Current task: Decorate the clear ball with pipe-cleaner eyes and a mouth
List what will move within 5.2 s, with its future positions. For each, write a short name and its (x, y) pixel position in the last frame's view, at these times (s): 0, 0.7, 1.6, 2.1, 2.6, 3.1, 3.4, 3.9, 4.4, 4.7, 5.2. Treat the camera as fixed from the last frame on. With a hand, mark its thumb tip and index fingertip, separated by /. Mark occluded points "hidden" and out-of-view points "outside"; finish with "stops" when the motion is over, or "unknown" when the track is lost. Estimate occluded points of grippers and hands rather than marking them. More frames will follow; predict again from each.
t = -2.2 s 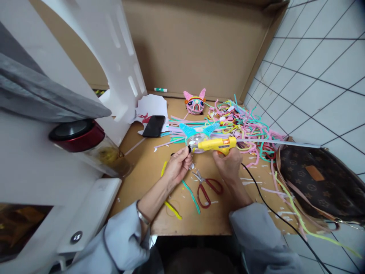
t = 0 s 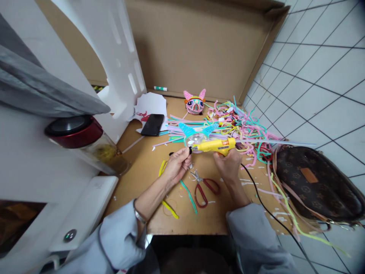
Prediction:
yellow hot glue gun: (218, 145) (220, 144) (219, 145) (239, 173) (245, 183) stops
right hand: (217, 152)/(222, 153) (219, 152)/(223, 153) (218, 152)/(222, 154) (237, 180)/(243, 180) (210, 162)/(208, 153) (194, 158)/(192, 150) (193, 157)/(192, 151) (193, 156)/(191, 152) (194, 155)/(191, 153) (193, 156)/(192, 146) (194, 155)/(191, 152)

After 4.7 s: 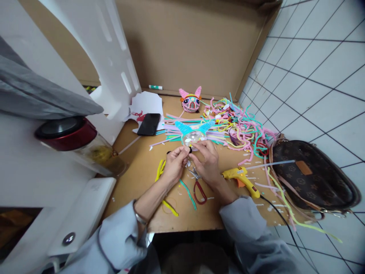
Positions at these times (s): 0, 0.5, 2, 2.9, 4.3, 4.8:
right hand: (191, 153)/(189, 144) (191, 153)/(189, 150) (190, 154)/(189, 151) (192, 152)/(191, 147) (193, 153)/(191, 149) (194, 153)/(192, 151)

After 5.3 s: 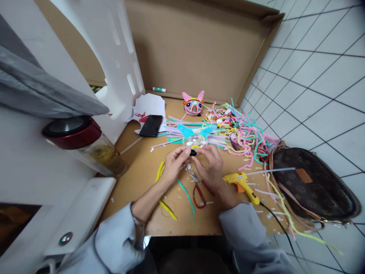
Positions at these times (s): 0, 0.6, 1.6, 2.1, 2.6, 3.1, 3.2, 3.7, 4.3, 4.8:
left hand: (189, 151)/(191, 153) (193, 158)/(191, 157) (193, 153)/(192, 155) (192, 151)/(189, 156) (192, 151)/(188, 157) (193, 152)/(189, 158) (194, 153)/(189, 160) (195, 154)/(193, 159) (194, 153)/(191, 156) (192, 152)/(191, 157)

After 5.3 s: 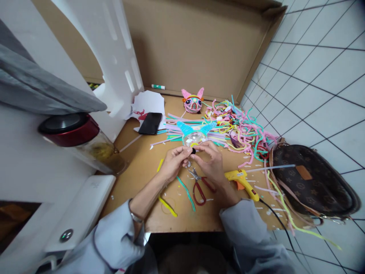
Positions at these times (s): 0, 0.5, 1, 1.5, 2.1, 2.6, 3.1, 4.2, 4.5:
left hand: (193, 150)/(192, 155) (193, 150)/(191, 154) (195, 150)/(191, 155) (195, 152)/(193, 154) (194, 151)/(192, 156) (195, 151)/(193, 156) (196, 152)/(192, 157) (199, 156)/(198, 161) (200, 157)/(198, 162)
right hand: (192, 154)/(192, 150) (201, 148)/(200, 150) (202, 148)/(200, 155) (196, 152)/(194, 155) (201, 148)/(198, 153) (197, 151)/(198, 149) (201, 147)/(203, 160) (197, 155)/(199, 157) (196, 157)/(199, 158)

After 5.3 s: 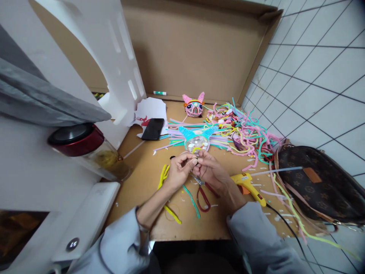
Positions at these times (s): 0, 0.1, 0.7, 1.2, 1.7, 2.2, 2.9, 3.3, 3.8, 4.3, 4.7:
black pipe-cleaner eye: (196, 161) (196, 160) (194, 157) (195, 157) (193, 155) (195, 155) (196, 154) (197, 155) (202, 166) (198, 163) (198, 158)
left hand: (202, 160)/(198, 165) (200, 160)/(198, 164) (196, 155)/(193, 162) (196, 156)/(194, 161) (194, 154)/(192, 158) (192, 152)/(193, 161) (196, 155)/(196, 156) (177, 144)/(179, 143) (171, 157)/(171, 155) (173, 160)/(172, 160) (186, 151)/(184, 151)
right hand: (197, 161)/(201, 157) (197, 161)/(201, 157) (199, 160)/(202, 148) (197, 161)/(195, 153) (195, 159)/(191, 152) (197, 158)/(194, 152) (199, 157)/(196, 153) (200, 156)/(200, 157) (206, 165)/(202, 166) (200, 163)/(198, 158) (200, 158)/(201, 155)

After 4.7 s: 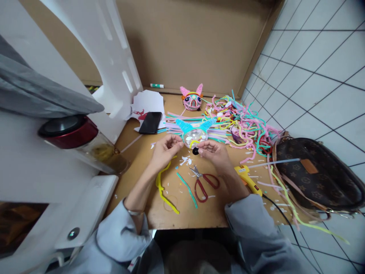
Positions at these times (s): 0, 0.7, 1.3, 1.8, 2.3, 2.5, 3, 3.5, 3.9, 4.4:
left hand: (183, 143)/(181, 143) (195, 149)/(192, 153) (196, 150)/(193, 151) (194, 150)/(192, 154) (195, 152)/(193, 154) (196, 153)/(195, 155) (195, 155)/(195, 157) (198, 157)/(198, 158) stops
right hand: (197, 150)/(199, 147) (195, 150)/(197, 148) (195, 151)/(197, 153) (199, 147)/(195, 149) (198, 148)/(199, 156) (197, 150)/(198, 158) (196, 155)/(199, 158) stops

